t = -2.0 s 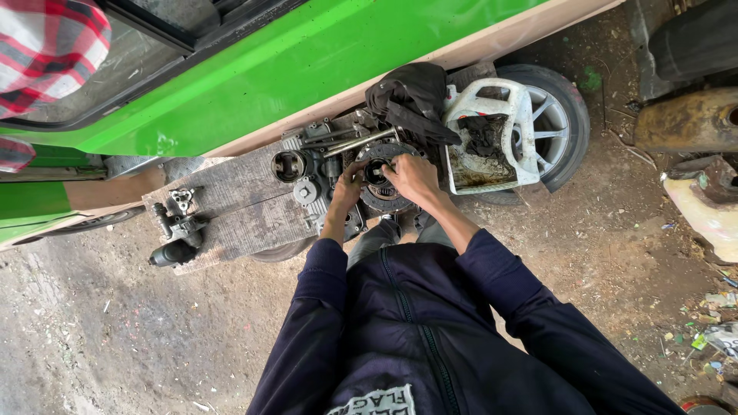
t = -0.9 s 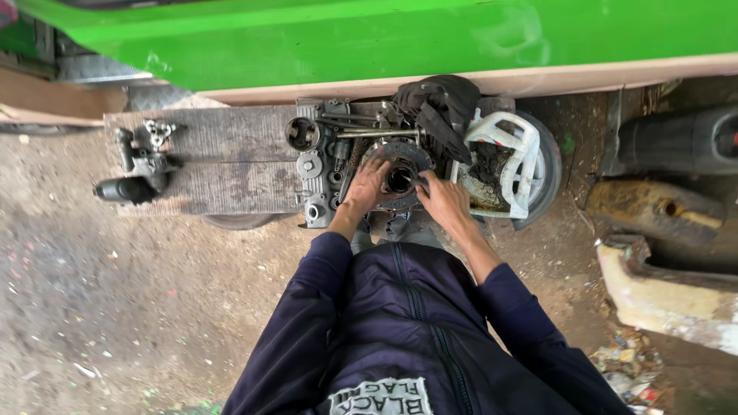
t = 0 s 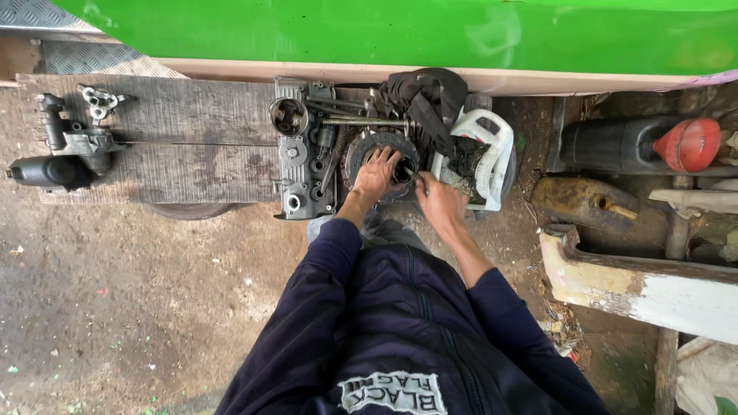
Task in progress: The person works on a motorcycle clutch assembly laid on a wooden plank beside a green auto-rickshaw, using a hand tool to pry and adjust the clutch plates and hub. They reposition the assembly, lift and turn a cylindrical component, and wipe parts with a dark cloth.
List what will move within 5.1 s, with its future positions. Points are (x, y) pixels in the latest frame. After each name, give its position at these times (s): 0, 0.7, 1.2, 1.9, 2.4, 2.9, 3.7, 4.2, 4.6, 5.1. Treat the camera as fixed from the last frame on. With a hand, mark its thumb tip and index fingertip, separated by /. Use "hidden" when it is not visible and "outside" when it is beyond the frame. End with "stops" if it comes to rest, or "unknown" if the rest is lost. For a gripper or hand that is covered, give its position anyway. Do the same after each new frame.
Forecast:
dark-handled metal scraper tool: (417, 179) (418, 177) (419, 181) (410, 180) (423, 177) (418, 177) (415, 182) (414, 185) (413, 179) (393, 182)
left hand: (401, 188)/(400, 149) (403, 190)/(400, 149) (400, 192)/(402, 149) (402, 190)/(401, 147) (405, 190)/(401, 147) (404, 188)/(403, 145) (400, 188)/(403, 143) (398, 189)/(403, 144) (397, 187)/(404, 143) (388, 180)/(404, 140)
right hand: (419, 180)/(421, 172) (416, 179)/(417, 177) (423, 184)/(424, 177) (417, 182)/(418, 176) (422, 182)/(425, 180) (423, 185)/(422, 176) (419, 184)/(421, 195) (415, 186)/(413, 194) (411, 179)/(406, 186) (399, 172)/(397, 178)

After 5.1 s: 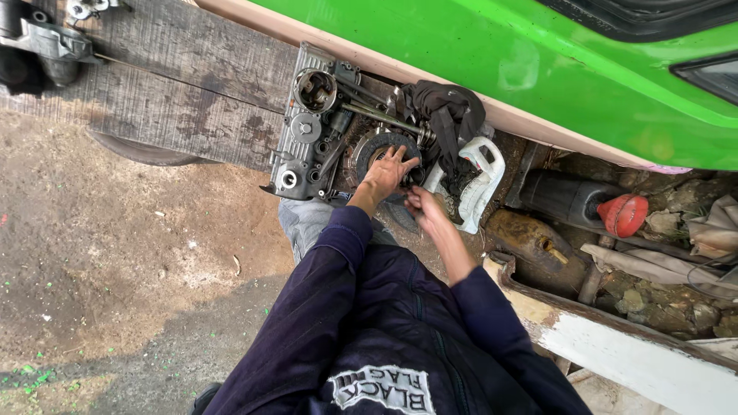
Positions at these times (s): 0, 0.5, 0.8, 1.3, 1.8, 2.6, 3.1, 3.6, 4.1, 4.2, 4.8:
dark metal cylindrical component: (409, 176) (411, 172) (407, 157) (397, 157) (376, 166) (363, 163) (374, 166) (368, 164) (379, 159) (390, 161) (410, 163)
dark-handled metal scraper tool: (406, 191) (449, 225) (444, 223) (429, 196) (410, 189) (402, 192) (397, 190) (416, 194) (427, 197) (430, 196) (444, 192)
left hand: (395, 186)/(423, 153) (404, 194)/(412, 150) (416, 176)/(400, 138) (405, 158)/(389, 141) (378, 176)/(359, 150) (365, 165)/(350, 172) (373, 192)/(378, 136) (354, 184)/(370, 136) (373, 187)/(374, 134) (383, 187)/(383, 137) (410, 186)/(408, 138)
right hand: (414, 184)/(410, 189) (456, 218)/(447, 224) (445, 227)/(436, 231) (430, 206)/(433, 197) (410, 201)/(413, 186) (404, 204)/(405, 186) (399, 203)/(400, 186) (414, 202)/(417, 190) (425, 205)/(428, 192) (428, 204)/(431, 191) (443, 195)/(446, 180)

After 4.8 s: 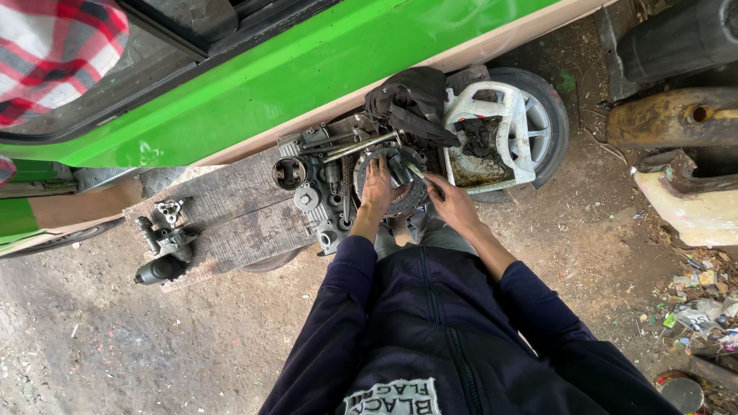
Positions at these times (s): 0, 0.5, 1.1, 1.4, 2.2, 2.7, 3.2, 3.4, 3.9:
dark-handled metal scraper tool: (426, 181) (424, 172) (441, 170) (436, 172) (436, 178) (433, 172) (437, 183) (427, 172) (432, 179)
left hand: (413, 188)/(382, 152) (414, 186)/(383, 149) (420, 187)/(382, 149) (419, 193)/(385, 151) (419, 188)/(392, 156) (418, 183)/(394, 151) (415, 188)/(395, 151) (416, 194)/(397, 151) (414, 191)/(389, 152)
right hand: (425, 185)/(421, 170) (431, 187)/(425, 173) (444, 177)/(437, 163) (441, 183)/(434, 168) (441, 186)/(434, 170) (443, 187)/(434, 172) (444, 189)/(433, 175) (439, 186)/(431, 174) (438, 187)/(429, 173)

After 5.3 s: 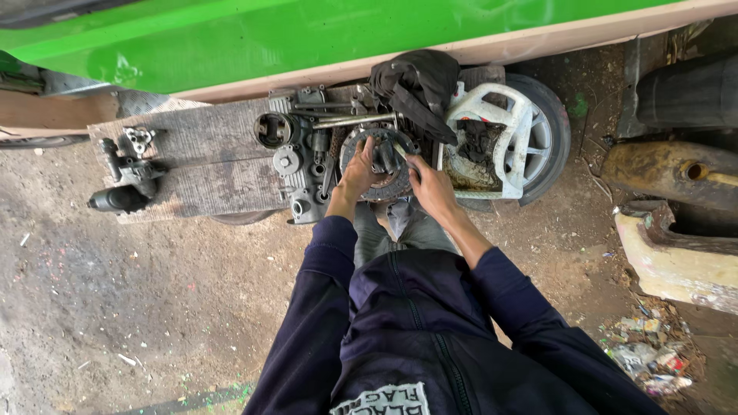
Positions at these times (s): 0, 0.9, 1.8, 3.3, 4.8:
dark metal cylindrical component: (387, 156) (386, 154) (384, 158) (369, 150) (362, 138)
dark-handled metal scraper tool: (408, 161) (411, 170) (399, 166) (386, 169) (402, 188)
left hand: (389, 179)/(371, 132) (390, 180)/(369, 133) (386, 179)/(370, 135) (362, 179)/(354, 120) (364, 166)/(358, 100)
right hand: (412, 176)/(409, 164) (413, 180)/(410, 165) (402, 180)/(400, 164) (383, 180)/(386, 168) (394, 192)/(403, 179)

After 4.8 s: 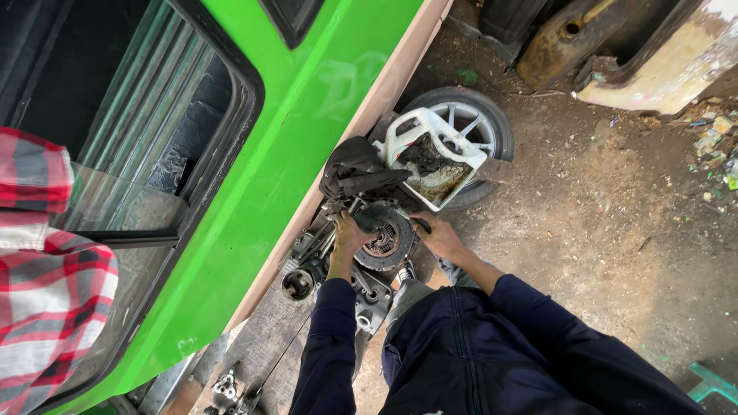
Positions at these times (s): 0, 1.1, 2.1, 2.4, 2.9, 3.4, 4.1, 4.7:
dark-handled metal scraper tool: (417, 220) (386, 225) (379, 223) (384, 227) (382, 224) (391, 233) (387, 232) (384, 230)
right hand: (415, 227)/(412, 215) (391, 236)/(385, 222) (386, 234)/(380, 223) (391, 235)/(384, 224) (388, 233)/(384, 222) (394, 235)/(387, 223) (390, 241)/(382, 221) (388, 240)/(384, 226)

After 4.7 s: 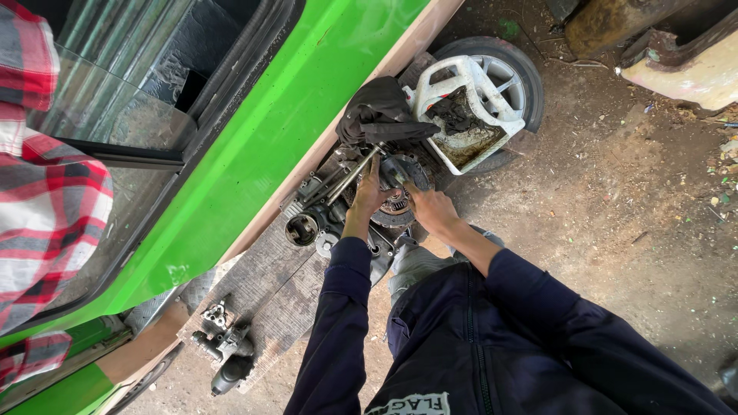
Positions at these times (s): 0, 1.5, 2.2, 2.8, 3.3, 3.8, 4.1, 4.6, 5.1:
dark-handled metal scraper tool: (408, 188) (421, 194) (418, 186) (428, 189) (429, 193) (446, 188) (444, 189) (414, 177) (414, 183)
right hand: (411, 200)/(409, 184) (426, 200)/(420, 185) (422, 193)/(416, 181) (430, 196)/(425, 181) (430, 200)/(424, 184) (447, 196)/(442, 181) (446, 197)/(440, 181) (421, 186)/(414, 173) (418, 189)/(410, 176)

